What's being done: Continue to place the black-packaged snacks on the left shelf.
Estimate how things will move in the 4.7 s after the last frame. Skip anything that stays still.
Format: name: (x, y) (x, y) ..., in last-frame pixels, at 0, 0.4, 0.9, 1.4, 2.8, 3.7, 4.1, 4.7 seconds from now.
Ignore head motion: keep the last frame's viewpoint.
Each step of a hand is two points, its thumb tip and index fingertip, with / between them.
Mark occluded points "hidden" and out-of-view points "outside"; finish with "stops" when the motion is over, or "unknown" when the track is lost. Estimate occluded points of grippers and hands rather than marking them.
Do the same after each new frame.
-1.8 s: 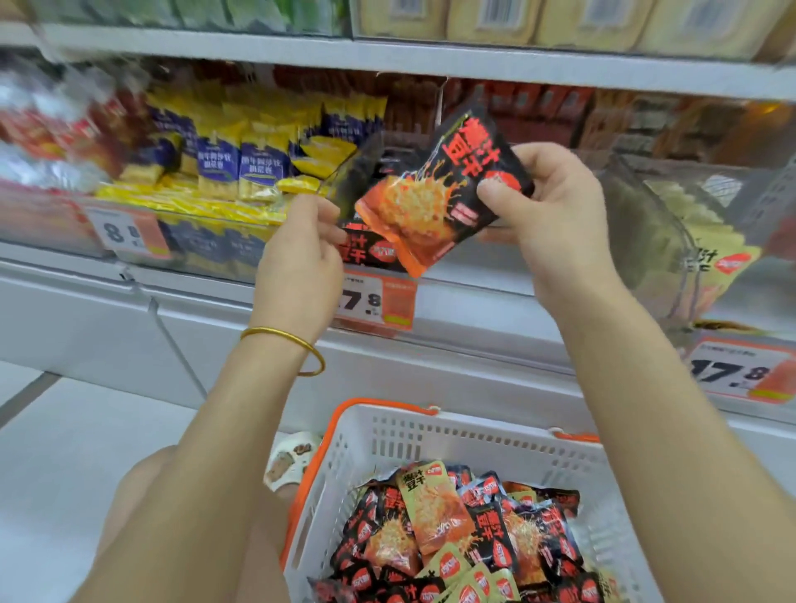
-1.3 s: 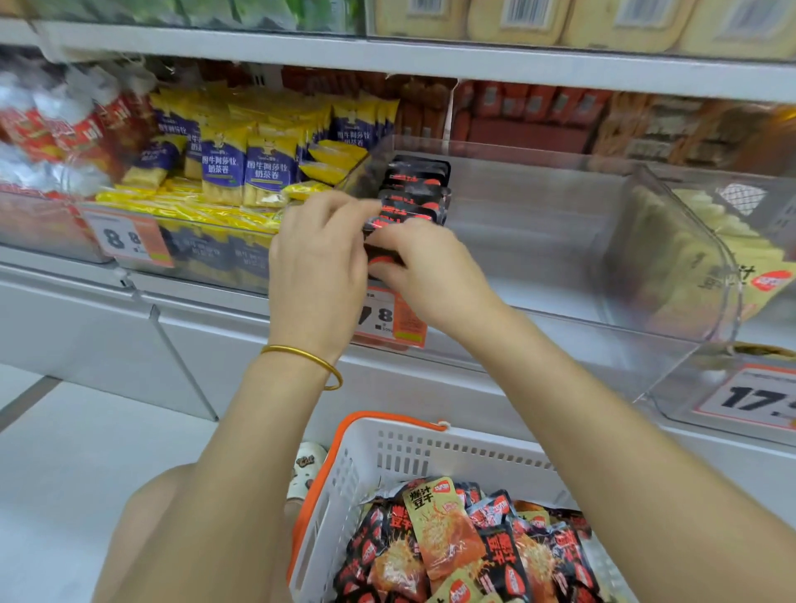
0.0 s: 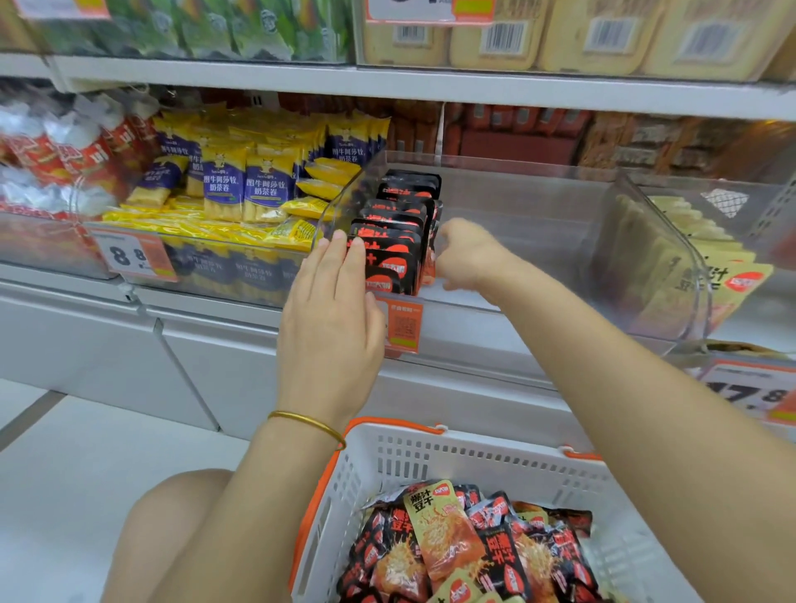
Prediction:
black snack packet: (383, 281) (359, 281) (359, 281) (359, 281) hidden hidden hidden hidden
black snack packet: (502, 566) (502, 566) (502, 566) (497, 567) (373, 269) (363, 279) stops
black snack packet: (547, 563) (547, 563) (547, 563) (547, 563) (547, 563) (547, 563) (527, 569) (489, 419)
left hand: (366, 286)/(354, 238) (421, 424)/(425, 411) (446, 453)/(445, 448) (456, 459)/(453, 447) (328, 235)/(344, 203) (482, 443)/(486, 437) (484, 451)/(485, 442) (465, 400)/(467, 395)
right hand: (447, 263)/(433, 256) (484, 465)/(461, 463) (499, 569)/(515, 568) (492, 581)/(507, 558) (387, 248)/(402, 248) (553, 510)/(537, 501) (555, 539)/(550, 534) (502, 421)/(498, 399)

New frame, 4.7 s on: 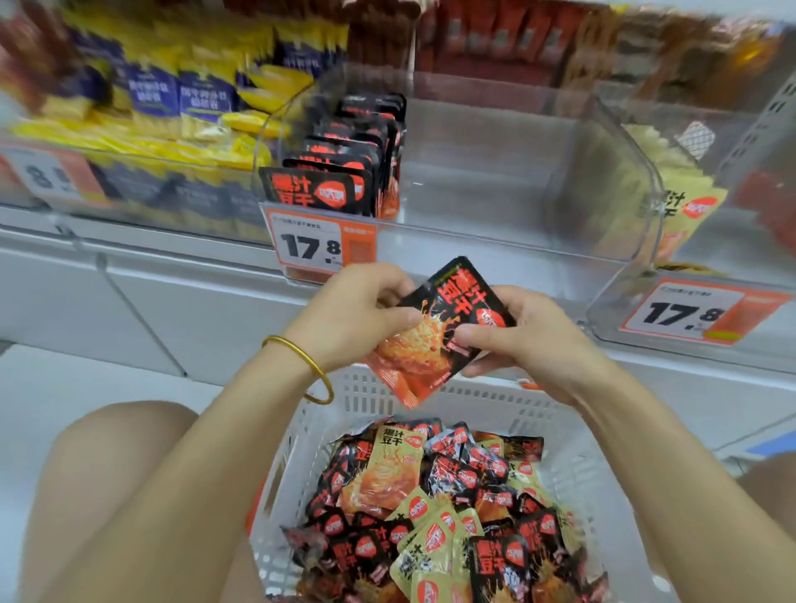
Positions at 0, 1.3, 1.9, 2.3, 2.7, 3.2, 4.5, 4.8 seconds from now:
black snack packet: (435, 331) (322, 193) (308, 191) (308, 191) (308, 191) hidden hidden hidden
black snack packet: (448, 479) (448, 479) (448, 479) (443, 473) (430, 403) (386, 150) (310, 193) (318, 192)
left hand: (417, 320)/(418, 313) (277, 163)/(294, 160) (416, 338)/(425, 334) (418, 361)/(422, 354) (419, 379)/(408, 362) (286, 171)/(294, 159) (265, 166)/(254, 147) (265, 166)/(265, 149)
right hand: (452, 339)/(449, 317) (322, 174)/(336, 177) (478, 317)/(464, 311) (456, 481)/(459, 465) (445, 380)/(452, 384) (421, 179)/(425, 153) (323, 171)/(325, 171) (349, 160)/(349, 136)

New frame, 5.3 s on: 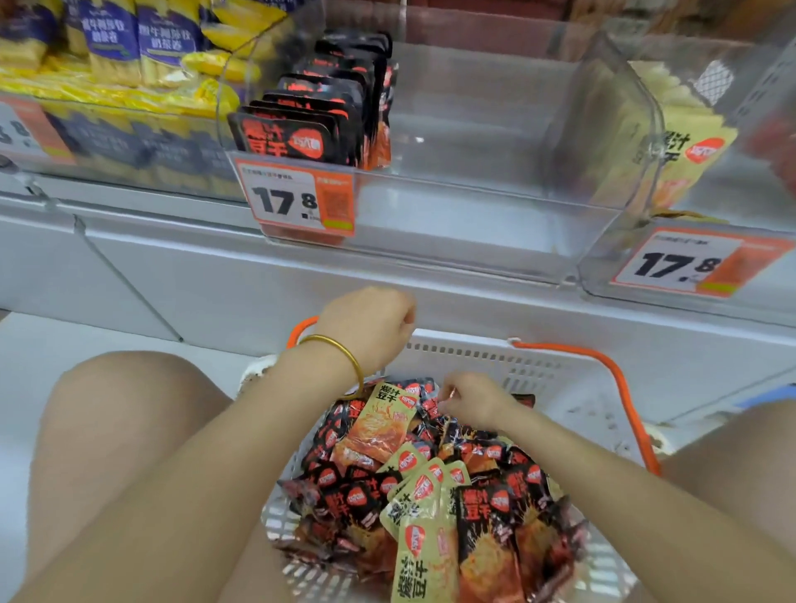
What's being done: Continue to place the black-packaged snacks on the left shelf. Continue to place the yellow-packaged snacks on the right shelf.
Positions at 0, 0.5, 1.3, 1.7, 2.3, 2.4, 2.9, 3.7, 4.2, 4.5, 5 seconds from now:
yellow snack packet: (429, 487) (434, 459) (791, 156) outside outside outside (655, 194) (678, 179) (684, 182) (678, 177) (694, 173)
yellow snack packet: hidden hidden hidden (748, 216) (737, 196) (722, 192) (714, 124) hidden hidden hidden hidden
left hand: (406, 313)/(405, 318) (422, 336)/(419, 332) (669, 152)/(688, 95) (702, 208)/(717, 232) (748, 172)/(655, 205) (733, 148)/(663, 181) (670, 111)/(673, 122) (666, 181)/(675, 170) (672, 184)/(664, 169) (678, 192)/(648, 180) (669, 215)/(684, 195)
right hand: (439, 404)/(443, 405) (444, 438)/(452, 433) (781, 177)/outside outside outside outside (662, 209)/(667, 200) (661, 182)/(696, 189) (677, 169)/(731, 175) (670, 163)/(719, 174) (730, 155)/outside

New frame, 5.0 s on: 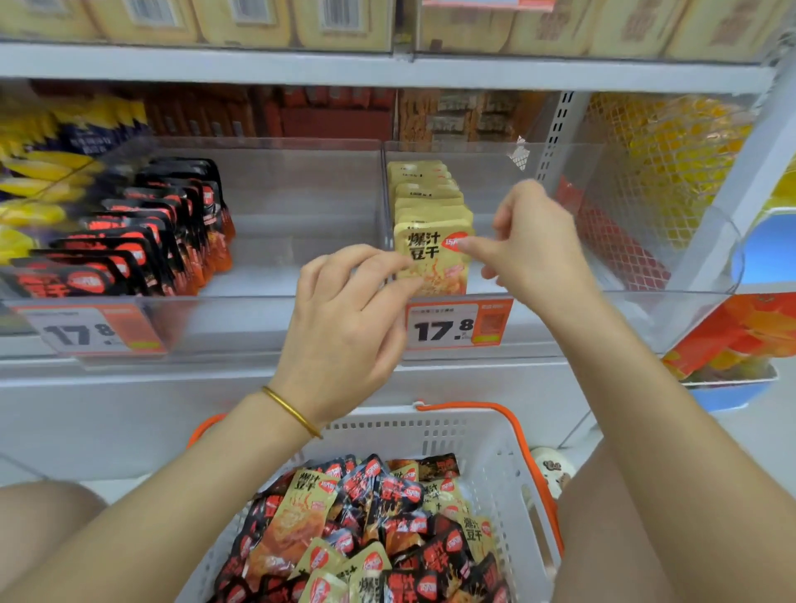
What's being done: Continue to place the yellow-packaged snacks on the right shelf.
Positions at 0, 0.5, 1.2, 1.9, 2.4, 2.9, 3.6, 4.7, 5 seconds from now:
yellow snack packet: hidden (366, 573) (384, 436) (435, 260) (435, 263) (435, 263) (435, 263) hidden hidden
yellow snack packet: hidden hidden (368, 599) (368, 599) (368, 599) (364, 600) (382, 457) (437, 265) (443, 259)
left hand: (392, 303)/(410, 282) (318, 427)/(330, 426) (374, 390)/(369, 394) (404, 276)/(406, 234) (361, 366)/(368, 346) (335, 474)/(337, 468) (373, 413)/(357, 424) (379, 326)/(385, 301) (342, 451)/(355, 442)
right hand: (448, 243)/(494, 227) (362, 541)/(375, 530) (398, 419)/(399, 395) (442, 271)/(465, 244) (446, 269)/(480, 250) (371, 571)/(381, 573) (397, 433)/(400, 414) (458, 260)/(495, 234) (378, 482)/(377, 475)

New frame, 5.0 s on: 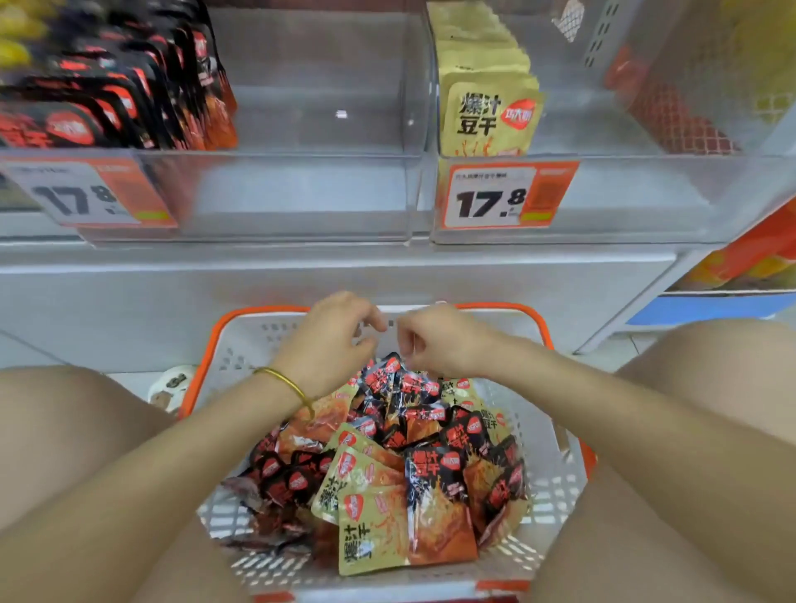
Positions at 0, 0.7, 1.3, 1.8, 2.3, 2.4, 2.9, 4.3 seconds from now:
yellow snack packet: (363, 445) (375, 400) (508, 148) (487, 119) (490, 121) (490, 121) (490, 121) hidden
yellow snack packet: (351, 476) (351, 476) (351, 476) (351, 476) (351, 476) (351, 476) (344, 483) (499, 118)
left hand: (371, 336)/(384, 329) (359, 364)/(354, 353) (439, 140)/(431, 104) (459, 139)/(443, 75) (419, 251)/(421, 230) (401, 293)/(403, 278) (344, 374)/(342, 371) (466, 179)/(451, 87)
right hand: (407, 367)/(406, 361) (384, 364)/(397, 368) (531, 132)/(536, 100) (498, 122)/(513, 81) (516, 133)/(541, 106) (459, 215)/(466, 200) (349, 468)/(340, 440) (512, 133)/(521, 97)

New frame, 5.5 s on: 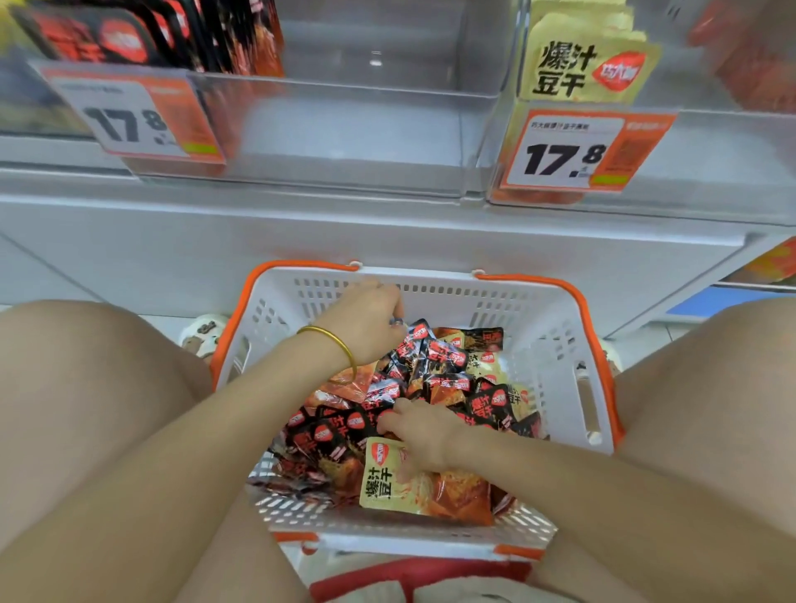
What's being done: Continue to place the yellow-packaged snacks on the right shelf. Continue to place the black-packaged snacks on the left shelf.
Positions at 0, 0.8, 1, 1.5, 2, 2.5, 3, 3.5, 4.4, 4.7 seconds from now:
yellow snack packet: (398, 476) (452, 332) (570, 138) (613, 44) (595, 76) (595, 76) (595, 76) (595, 76) hidden hidden
black snack packet: hidden hidden hidden hidden (454, 363) (454, 363) (434, 363) (369, 230) outside outside
left hand: (404, 316)/(400, 307) (438, 295)/(424, 295) (528, 114)/(534, 77) (544, 70)/outside (496, 189)/(511, 154) (436, 334)/(440, 330) (414, 365)/(410, 364) (348, 242)/(342, 243) (233, 40)/(229, 57) (230, 35)/(228, 49)
right hand: (397, 478)/(383, 423) (456, 315)/(452, 285) (580, 138)/(613, 68) (631, 64)/(659, 3) (671, 84)/(664, 56) (475, 413)/(448, 400) (459, 402)/(455, 390) (394, 245)/(390, 228) (330, 11)/(346, 21) (327, 5)/(349, 17)

